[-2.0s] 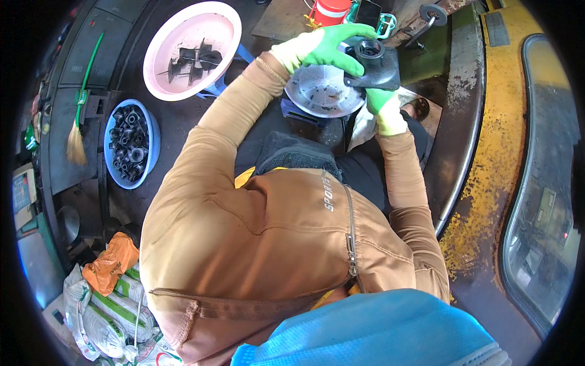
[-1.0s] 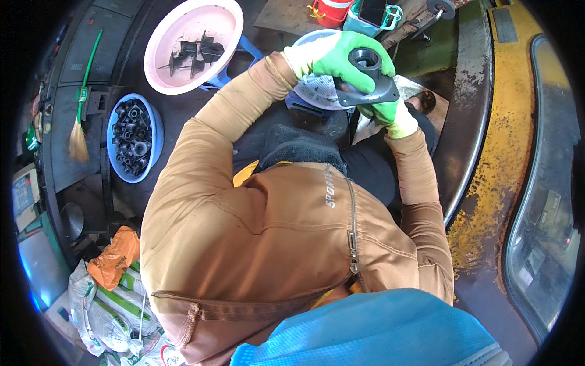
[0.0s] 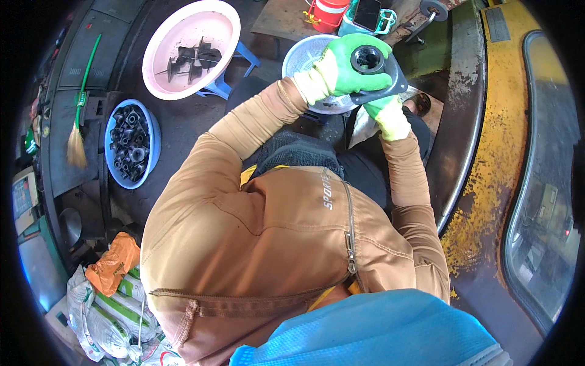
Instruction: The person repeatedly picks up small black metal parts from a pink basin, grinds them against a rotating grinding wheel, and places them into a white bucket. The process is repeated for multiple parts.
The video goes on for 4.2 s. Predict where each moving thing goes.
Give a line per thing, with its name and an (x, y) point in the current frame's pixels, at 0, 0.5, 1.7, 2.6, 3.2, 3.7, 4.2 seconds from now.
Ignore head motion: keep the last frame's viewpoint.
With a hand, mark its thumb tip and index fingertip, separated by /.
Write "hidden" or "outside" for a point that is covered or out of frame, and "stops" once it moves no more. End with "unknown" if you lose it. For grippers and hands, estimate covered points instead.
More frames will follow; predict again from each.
black plastic horn with square flange: (375, 71) (359, 88) (376, 73) (309, 13) (336, 35) (188, 106) hidden
trimming knife with black and green handle: hidden hidden hidden (408, 79) outside hidden hidden
yellow sliding machine door with window: (521, 177) (521, 177) (521, 177) (521, 177) (523, 196) (552, 109) hidden
left hand: (384, 84)/(386, 57) (360, 106)/(382, 90) (387, 86)/(391, 65) (341, 8)/outside (351, 54)/(353, 34) (184, 105)/(185, 103) (150, 122)/(146, 108)
right hand: (343, 83)/(348, 61) (347, 100)/(341, 75) (354, 89)/(359, 62) (398, 82)/(405, 70) (491, 242)/(506, 242) (391, 75)/(400, 67) (541, 103)/(550, 109)

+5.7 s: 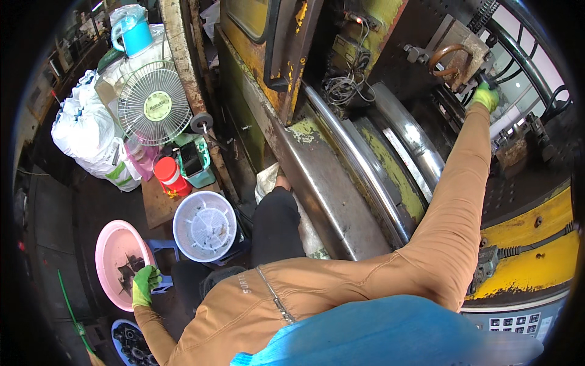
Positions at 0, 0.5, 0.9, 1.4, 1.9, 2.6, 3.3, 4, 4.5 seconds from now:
black plastic horn with square flange: (484, 81) (470, 31) (191, 187) (140, 269) stops
trimming knife with black and green handle: hidden hidden hidden hidden hidden (377, 123) (449, 190) (456, 197) (456, 205)
yellow sliding machine door with window: (261, 37) (261, 37) (261, 37) (255, 34) (258, 60) (342, 121) (343, 126) stops
left hand: (147, 268)/(153, 270) (188, 192)/(198, 170) (172, 187)/(183, 175) (145, 279)/(141, 277) (164, 254)/(164, 247) (204, 247)/(214, 246) (196, 248)/(206, 247) stops
right hand: (484, 82)/(488, 88) (469, 56)/(475, 56) (238, 124)/(227, 106) (270, 37)/(275, 39) (304, 80)/(306, 79) (381, 102)/(369, 89) (489, 181)/(473, 144) (509, 200)/(500, 166) (511, 216)/(497, 175)

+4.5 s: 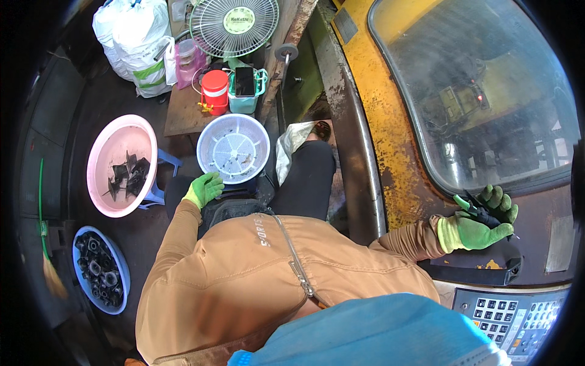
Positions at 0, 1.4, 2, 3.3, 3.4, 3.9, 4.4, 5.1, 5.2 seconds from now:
trimming knife with black and green handle: (483, 215) (478, 205) (299, 72) hidden hidden hidden hidden hidden hidden
pale blue plastic colander: (233, 148) (233, 148) (233, 148) (233, 148) (235, 148) (225, 127) (228, 160) (171, 96) (174, 104)
left hand: (210, 173)/(217, 174) (211, 173)/(220, 175) (211, 172)/(220, 176) (205, 169)/(206, 170) (199, 163)/(191, 162) (192, 149)/(186, 138) (188, 145)/(191, 144) (176, 119)/(167, 118) (182, 124)/(169, 121)
right hand: (514, 236)/(513, 208) (505, 218)/(504, 192) (298, 72)/(299, 70) (258, 120)/(259, 110) (255, 140)/(256, 131) (271, 130)/(274, 128) (270, 132)/(271, 126) (279, 136)/(280, 131) (279, 136)/(279, 130)

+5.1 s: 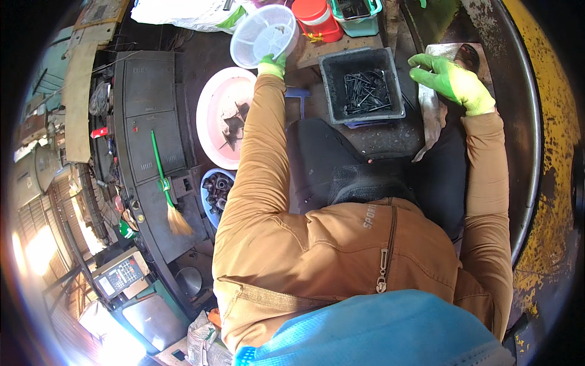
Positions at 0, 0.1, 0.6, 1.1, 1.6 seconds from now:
pale blue plastic colander: (264, 37) (273, 42) (279, 50) stops
left hand: (283, 56)/(272, 56) (293, 59)/(277, 59) (308, 76)/(313, 77) (350, 102)/(356, 106) (357, 100)/(362, 102)
right hand: (416, 75)/(417, 64) (417, 75)/(415, 64) (403, 65)/(404, 47) (380, 82)/(387, 62) (382, 89)/(386, 70)

